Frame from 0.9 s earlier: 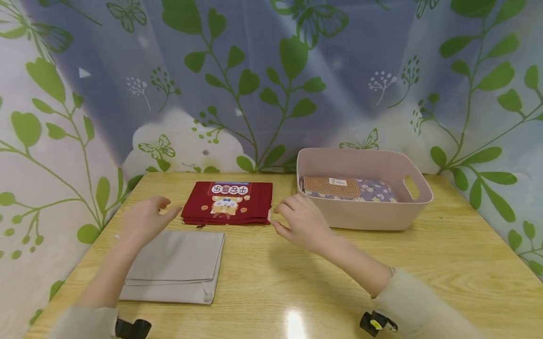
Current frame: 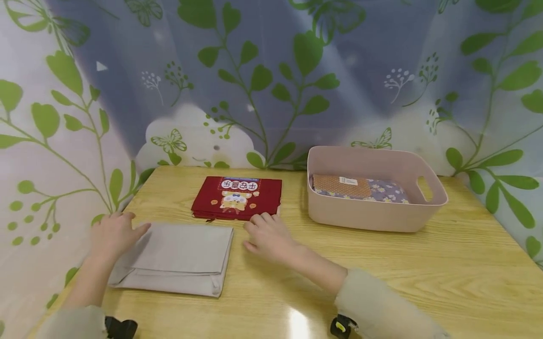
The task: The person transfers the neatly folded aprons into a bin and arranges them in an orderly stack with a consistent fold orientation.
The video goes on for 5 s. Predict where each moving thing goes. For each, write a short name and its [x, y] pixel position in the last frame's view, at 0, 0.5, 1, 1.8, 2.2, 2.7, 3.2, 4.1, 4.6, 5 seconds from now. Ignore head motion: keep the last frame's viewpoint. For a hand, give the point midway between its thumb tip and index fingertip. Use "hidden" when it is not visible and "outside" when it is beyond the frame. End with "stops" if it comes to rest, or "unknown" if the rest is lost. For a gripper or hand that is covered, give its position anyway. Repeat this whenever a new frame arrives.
folded light gray apron: [174, 258] [174, 258] [173, 259] [174, 260] [172, 259] [171, 260] [174, 260] [192, 249] [203, 245] [220, 244]
left hand: [150, 219] [145, 223] [142, 229] [142, 232] [140, 240] [136, 239] [138, 241] [153, 230] [162, 222] [174, 221]
right hand: [247, 232] [235, 237] [229, 237] [226, 238] [225, 239] [223, 240] [225, 238] [242, 226] [256, 223] [270, 222]

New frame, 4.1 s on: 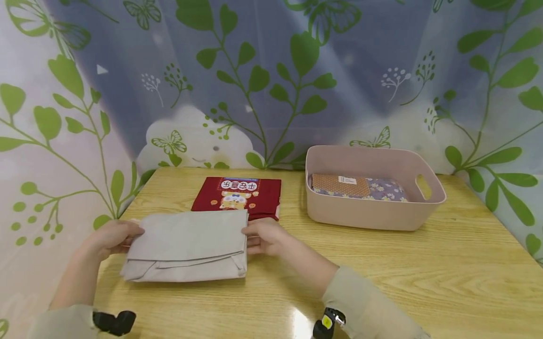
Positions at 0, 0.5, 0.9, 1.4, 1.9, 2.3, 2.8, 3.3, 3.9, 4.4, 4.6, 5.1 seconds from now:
folded light gray apron: [188, 246] [201, 242] [218, 241] [226, 238] [232, 233] [238, 227] [245, 220] [253, 213] [267, 204] [279, 201] [285, 200] [300, 195]
left hand: [153, 229] [162, 222] [174, 221] [181, 217] [187, 212] [190, 207] [197, 199] [204, 192] [218, 183] [229, 179] [234, 178] [249, 174]
right hand: [241, 226] [255, 222] [269, 222] [278, 221] [285, 217] [292, 211] [299, 204] [307, 196] [320, 188] [332, 186] [337, 184] [351, 180]

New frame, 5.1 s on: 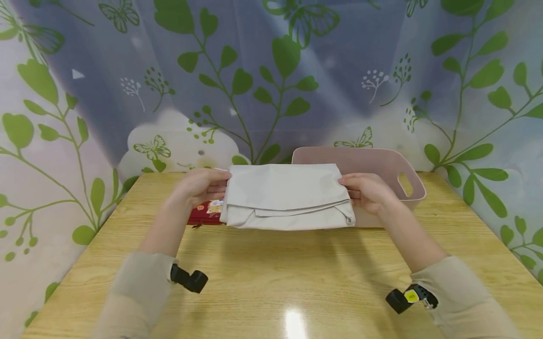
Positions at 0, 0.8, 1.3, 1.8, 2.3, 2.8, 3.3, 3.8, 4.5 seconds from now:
folded light gray apron: [287, 197] [309, 186] [320, 180] [343, 176] [356, 171] [360, 167] [364, 167] [372, 168] [374, 167]
left hand: [235, 177] [256, 167] [267, 163] [280, 159] [288, 156] [295, 154] [301, 154] [307, 154] [308, 155]
right hand: [335, 180] [354, 172] [363, 168] [375, 165] [383, 161] [389, 157] [394, 156] [398, 157] [399, 156]

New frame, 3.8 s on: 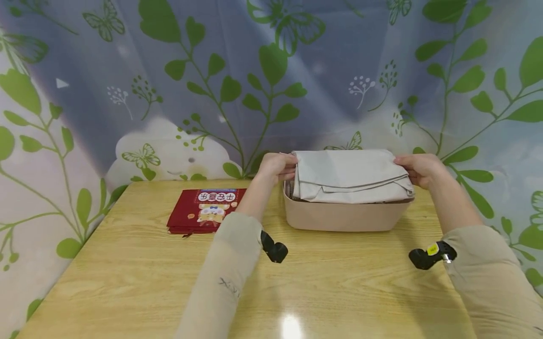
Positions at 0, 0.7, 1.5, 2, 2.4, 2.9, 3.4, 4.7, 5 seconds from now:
folded light gray apron: [350, 176] [353, 175] [338, 192] stops
left hand: [297, 159] [298, 160] [295, 161] [280, 165] [266, 176] [244, 183] [227, 189] [186, 198] [182, 199]
right hand: [386, 160] [388, 160] [389, 158] [381, 161] [369, 167] [347, 174] [318, 176] [251, 189] [246, 194]

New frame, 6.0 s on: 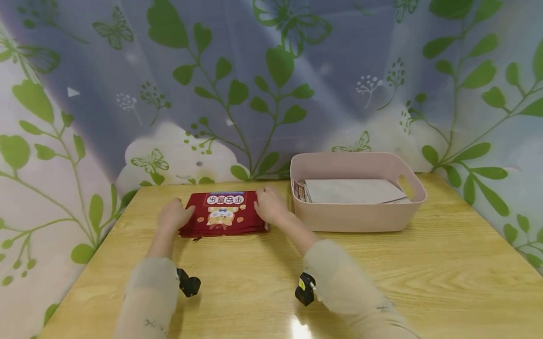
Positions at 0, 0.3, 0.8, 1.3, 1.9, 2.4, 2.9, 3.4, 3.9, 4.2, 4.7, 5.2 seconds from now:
folded red cartoon apron: [224, 213] [224, 213] [225, 214] [226, 214] [223, 220] [222, 225] [221, 227] [215, 230] [211, 230] [212, 228] [212, 221] [209, 220]
left hand: [192, 202] [193, 205] [196, 208] [195, 204] [188, 207] [187, 214] [185, 214] [180, 214] [177, 213] [177, 212] [174, 207] [171, 206]
right hand: [258, 197] [260, 199] [261, 205] [263, 201] [262, 206] [264, 209] [265, 210] [259, 214] [255, 213] [257, 211] [260, 204] [262, 205]

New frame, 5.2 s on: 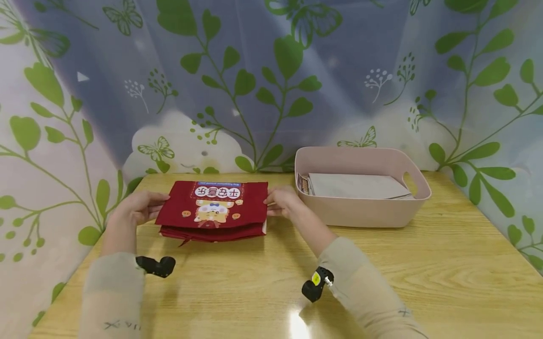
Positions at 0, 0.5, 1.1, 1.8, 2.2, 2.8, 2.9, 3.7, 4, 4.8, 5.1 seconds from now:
folded red cartoon apron: [214, 209] [211, 206] [214, 202] [229, 196] [241, 190] [268, 187] [273, 186] [305, 176] [316, 174] [337, 169] [342, 165]
left hand: [177, 194] [173, 194] [177, 193] [189, 182] [201, 174] [224, 173] [228, 173] [257, 159] [267, 158] [288, 153] [292, 148]
right hand: [265, 197] [263, 195] [267, 187] [284, 179] [297, 175] [320, 172] [325, 171] [353, 163] [362, 162] [376, 157] [383, 152]

